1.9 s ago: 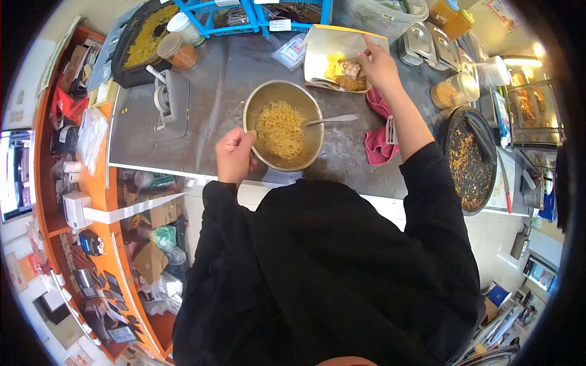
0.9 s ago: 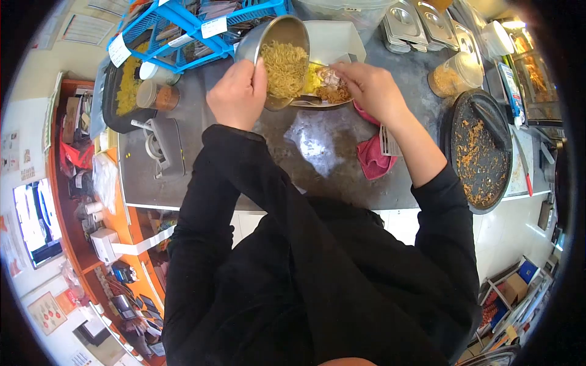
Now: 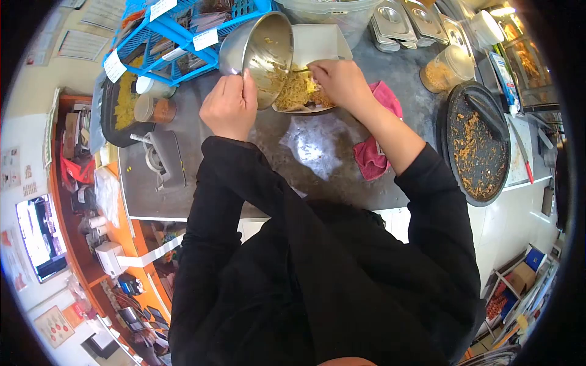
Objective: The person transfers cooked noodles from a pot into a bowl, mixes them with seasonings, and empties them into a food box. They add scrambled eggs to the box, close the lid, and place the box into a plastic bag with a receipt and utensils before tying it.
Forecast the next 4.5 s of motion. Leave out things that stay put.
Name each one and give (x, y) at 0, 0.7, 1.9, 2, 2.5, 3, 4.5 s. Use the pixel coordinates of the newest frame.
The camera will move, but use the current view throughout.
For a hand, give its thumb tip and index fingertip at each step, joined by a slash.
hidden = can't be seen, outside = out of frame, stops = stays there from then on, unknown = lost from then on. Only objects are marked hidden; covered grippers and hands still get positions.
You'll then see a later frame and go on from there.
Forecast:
steel mixing bowl: (258, 60) (261, 64) (257, 54) (250, 52) (263, 59) (252, 58) (255, 67)
metal fork: (300, 70) (301, 66) (314, 66) (324, 65) (304, 63) (311, 79) (316, 60)
left hand: (247, 73)/(241, 92) (260, 72)/(253, 89) (234, 76)/(227, 96) (229, 77)/(223, 97) (258, 81)/(251, 100) (240, 77)/(236, 97) (244, 76)/(240, 91)
right hand: (316, 67)/(316, 70) (308, 52)/(314, 63) (342, 55)/(333, 57) (348, 49)/(339, 54) (317, 52)/(314, 54) (313, 90)/(308, 82) (335, 52)/(332, 51)

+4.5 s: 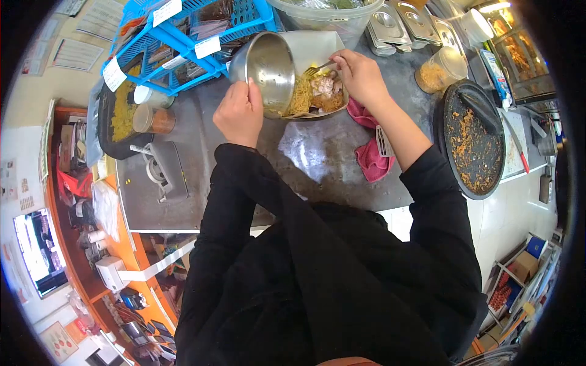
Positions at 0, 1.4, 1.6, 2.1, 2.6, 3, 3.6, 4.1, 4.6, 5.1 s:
steel mixing bowl: (264, 73) (242, 96) (249, 127) (277, 178) (422, 185) (415, 170) stops
metal fork: (321, 67) (307, 101) (287, 126) (420, 182) stops
cardboard food box: (315, 84) (315, 84) (315, 84) (315, 84) (315, 84) (315, 84) (299, 82) (271, 167) (277, 185) (262, 182)
left hand: (251, 83)/(247, 98) (208, 116)/(218, 133) (210, 144)/(219, 158) (241, 186)/(248, 192) (398, 167)/(394, 176) (377, 176)/(374, 185) outside (171, 219)/(159, 191) (226, 225)/(227, 223) (211, 217)/(210, 216)
right hand: (337, 58)/(335, 57) (344, 115)/(335, 105) (314, 125)/(311, 115) (409, 149)/(409, 136) (487, 195)/(494, 181) (428, 151)/(423, 133) (274, 109)/(280, 107) (328, 181)/(323, 171) (309, 206)/(313, 197) (293, 198)/(299, 193)

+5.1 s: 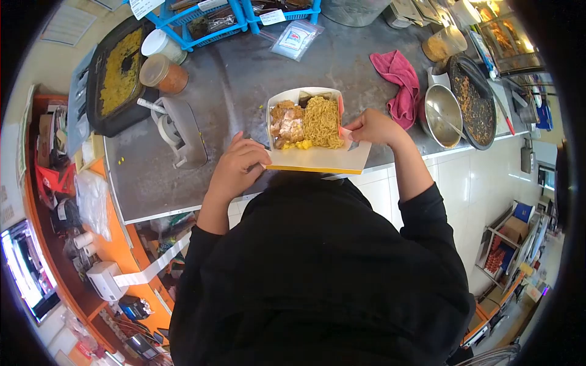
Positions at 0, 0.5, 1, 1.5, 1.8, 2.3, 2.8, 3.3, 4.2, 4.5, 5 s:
grey tape dispenser: (178, 131) (178, 131) (178, 131) (178, 131) (168, 122) (176, 132) stops
black mesh food cover: (121, 77) (121, 77) (121, 77) (121, 77) (121, 77) (118, 88) (100, 88) (75, 81) (79, 81) (81, 76) (87, 77)
small black scoop: hidden hidden hidden hidden (127, 63) (127, 63) (127, 63) (128, 64) (135, 86) (134, 78) (161, 79)
left hand: (261, 166)/(265, 163) (280, 153)/(271, 147) (281, 150)/(268, 142) (278, 153)/(267, 140) (133, 156)/(121, 154) (119, 126)/(126, 120) (98, 120)/(103, 122) (54, 117)/(61, 115) (59, 117)/(65, 119) (61, 115)/(68, 113) (63, 110)/(70, 106)
right hand: (351, 139)/(352, 135) (339, 121)/(347, 127) (340, 136)/(348, 135) (345, 128)/(349, 128) (340, 118)/(347, 124) (151, 91)/(160, 80) (109, 156)/(109, 150) (121, 57)/(120, 52) (120, 101)/(131, 83) (117, 81)/(124, 68) (119, 88)/(145, 82)

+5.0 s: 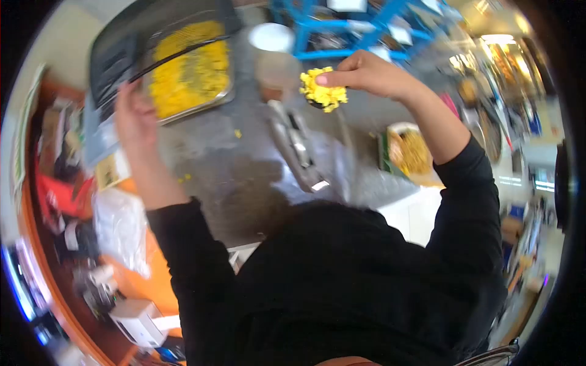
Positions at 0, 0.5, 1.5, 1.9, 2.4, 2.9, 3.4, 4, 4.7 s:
cardboard food box: (408, 153) (408, 153) (408, 153) (408, 153) (410, 152) (411, 157) (401, 159) (409, 176) (419, 170)
black mesh food cover: (160, 50) (171, 40) (174, 58) (193, 75) stops
small black scoop: (324, 90) (417, 155) (194, 81) (194, 81) (194, 81) hidden hidden hidden hidden
left hand: (124, 84)/(136, 81) (135, 93)/(146, 88) (148, 116)/(160, 116) (183, 142)/(188, 144) (399, 196)/(400, 192) (419, 192)/(414, 182) (391, 144)/(391, 132) (387, 175)/(390, 159) (405, 187)/(395, 169)
right hand: (320, 83)/(357, 93) (430, 168)/(431, 169) (224, 111)/(223, 108) (450, 164)/(441, 148) (448, 176)/(450, 167) (443, 162)/(438, 165) (435, 171)/(434, 168) (439, 177)/(436, 177) (437, 165)/(439, 152)

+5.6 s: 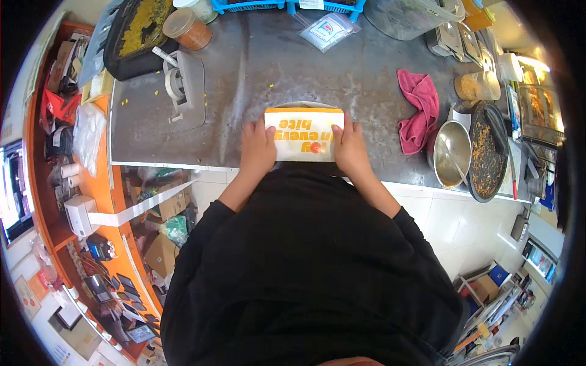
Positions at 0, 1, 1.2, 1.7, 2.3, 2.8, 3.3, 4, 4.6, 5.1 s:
cardboard food box: (303, 135) (281, 136) (231, 131) (235, 126) stops
long white label backing strip: (137, 210) (137, 210) (137, 210) (127, 210) (132, 200) (128, 203) (120, 196) (121, 199) (122, 208) (131, 213)
white printed order label: hidden hidden hidden hidden (102, 224) (101, 225) (75, 229) (94, 214) (84, 214) (121, 136)
narrow white printed label: hidden hidden hidden hidden hidden hidden hidden (92, 220) (82, 221) (122, 147)
left hand: (271, 130)/(262, 115) (266, 141)/(255, 109) (183, 145)/(167, 130) (100, 224)/(103, 226) (106, 223)/(103, 219) (101, 228)/(100, 220) (95, 236)/(98, 219) (98, 215)/(96, 212) (103, 218)/(99, 218) (117, 176)/(105, 174)
right hand: (335, 128)/(343, 117) (281, 117)/(280, 115) (236, 113)/(230, 108) (95, 160)/(92, 159) (100, 219)/(98, 219) (101, 223)/(100, 223) (74, 228)/(74, 229) (91, 217)/(90, 215) (82, 218)/(82, 215) (119, 140)/(123, 134)

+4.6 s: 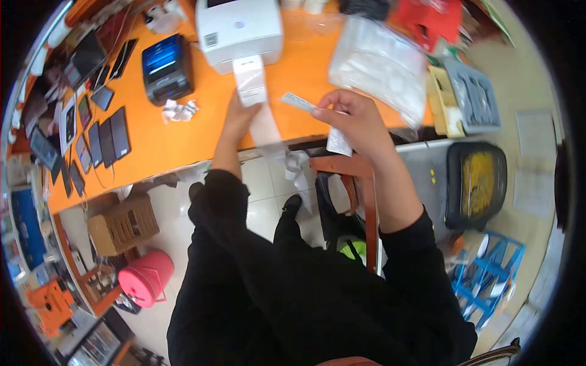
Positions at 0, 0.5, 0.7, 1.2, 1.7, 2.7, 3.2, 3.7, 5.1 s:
long white label backing strip: (262, 119) (260, 142) (260, 142) (260, 142) (260, 142) (260, 120) (263, 112) (258, 112) (412, 301)
white printed order label: (339, 141) (447, 334) (417, 331) (424, 312) (425, 302) hidden hidden hidden hidden
narrow white printed label: (299, 102) (441, 318) (416, 313) hidden hidden hidden hidden hidden hidden
white printed order label: (253, 95) hidden hidden hidden hidden (253, 90) (250, 90) (251, 93) (407, 315)
left hand: (260, 104)/(251, 86) (417, 285)/(429, 285) (427, 305)/(434, 309) (423, 302)/(431, 301) (419, 294)/(427, 291) (254, 89)/(245, 78) (256, 103)/(258, 83) (256, 108)/(254, 83) (471, 266)/(476, 255)
right hand: (316, 114)/(320, 114) (446, 322)/(446, 321) (419, 319)/(416, 319) (427, 309)/(436, 304) (423, 304)/(432, 300) (303, 130)/(303, 124) (259, 88)/(260, 80) (262, 95)/(267, 92) (411, 316)/(410, 317)

